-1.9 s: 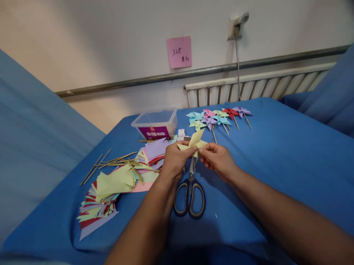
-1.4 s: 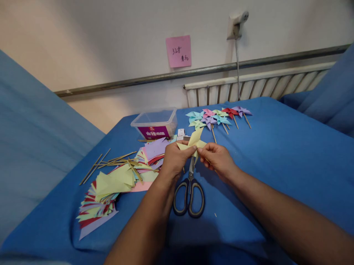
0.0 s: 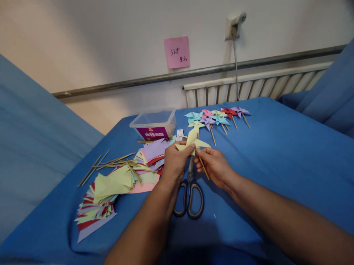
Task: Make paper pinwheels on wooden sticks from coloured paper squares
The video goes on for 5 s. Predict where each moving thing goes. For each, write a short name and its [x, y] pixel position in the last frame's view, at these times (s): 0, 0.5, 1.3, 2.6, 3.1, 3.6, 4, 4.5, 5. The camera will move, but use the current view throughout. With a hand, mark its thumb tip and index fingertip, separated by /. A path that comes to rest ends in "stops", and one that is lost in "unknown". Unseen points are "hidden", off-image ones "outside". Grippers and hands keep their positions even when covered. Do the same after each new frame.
yellow paper pinwheel on a wooden stick: [192, 143] [190, 142] [188, 139] [190, 142] [195, 147] [198, 149] [199, 151] [198, 150] [196, 150]
left hand: [196, 145]/[191, 145] [193, 143]/[188, 144] [188, 137]/[187, 141] unknown
right hand: [195, 148]/[199, 156] [193, 151]/[198, 158] [193, 151]/[198, 156] [190, 154]/[191, 157] [200, 145]/[201, 148] [201, 144]/[201, 145] [205, 139]/[207, 145] [203, 142]/[204, 148] [203, 143]/[201, 136]

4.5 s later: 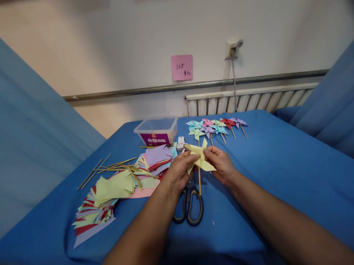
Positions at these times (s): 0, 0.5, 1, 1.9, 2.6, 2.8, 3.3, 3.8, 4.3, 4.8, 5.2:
yellow paper pinwheel on a wooden stick: [200, 157] [198, 156] [195, 155] [191, 152] [194, 145] [195, 144] [195, 144] [195, 145] [192, 150] [188, 150] [187, 148]
left hand: [201, 155]/[199, 153] [203, 156]/[199, 156] [198, 153]/[195, 154] [193, 151]/[191, 148] [189, 144]/[191, 145] [189, 143]/[193, 146] [192, 146]/[194, 147] [192, 146]/[194, 145] [194, 148]/[193, 147] [192, 148]/[191, 149] [190, 147]/[186, 147]
right hand: [205, 149]/[205, 155] [205, 150]/[203, 143] [196, 161]/[200, 142] [202, 152]/[204, 148] [194, 159]/[199, 164] [195, 159]/[199, 163] [195, 160]/[199, 164] [194, 161]/[198, 164] [191, 166]/[195, 168] [195, 162]/[194, 164] [188, 171]/[194, 170]

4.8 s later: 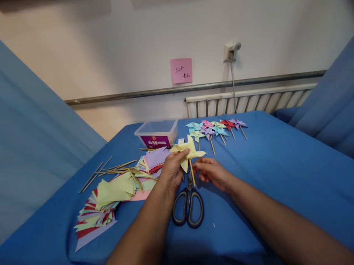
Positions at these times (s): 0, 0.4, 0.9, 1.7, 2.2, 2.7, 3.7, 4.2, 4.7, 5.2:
yellow paper pinwheel on a wooden stick: [189, 152] [186, 151] [186, 150] [234, 129] [231, 127] [229, 129] [231, 132] stops
small bunch of wooden sticks: [136, 178] [136, 178] [136, 178] [136, 178] [136, 178] [136, 178] [136, 178] [136, 178] [136, 178] [143, 182]
left hand: [192, 150]/[191, 151] [190, 149]/[187, 149] [190, 149]/[187, 149] [193, 150]/[192, 150] [196, 155]/[196, 154] [199, 157]/[198, 155] [195, 159]/[195, 161] [148, 164]/[149, 164] [136, 184]/[141, 186] [142, 188]/[142, 193]
right hand: [195, 164]/[195, 166] [189, 173]/[194, 172] [190, 174]/[195, 172] [236, 140]/[236, 143] [234, 138]/[233, 142] [233, 138]/[232, 141] [199, 153]/[205, 165] [208, 150]/[210, 159] [200, 160]/[203, 167] [200, 161]/[202, 167]

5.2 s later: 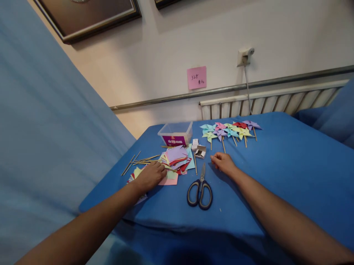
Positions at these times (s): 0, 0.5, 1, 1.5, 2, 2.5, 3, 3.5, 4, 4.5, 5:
small bunch of wooden sticks: [166, 169] [177, 154] [197, 162] [197, 162] [197, 162] [197, 162] [197, 162] [197, 162] [197, 162] [197, 162] hidden
purple paper square: [176, 153] [176, 153] [176, 153] [176, 150] [173, 151] [164, 140] [208, 145] [210, 147] [209, 147] [209, 146] [201, 145]
left hand: [164, 175]/[164, 178] [176, 163]/[179, 161] [184, 162]/[184, 157] [178, 158]/[177, 161] [175, 157]/[175, 160] [166, 146]/[166, 148] [202, 147]/[199, 148] [202, 147]/[201, 150] [202, 146]/[200, 152] [203, 147]/[201, 149] [198, 143]/[204, 145]
right hand: [210, 157]/[213, 162] [210, 157]/[212, 163] [208, 159]/[211, 164] [208, 160]/[211, 164] [209, 161]/[211, 165] [208, 157]/[211, 162] [217, 145]/[211, 147] [212, 149]/[212, 150] [213, 149]/[211, 153] [214, 148]/[214, 149] [213, 152]/[206, 150]

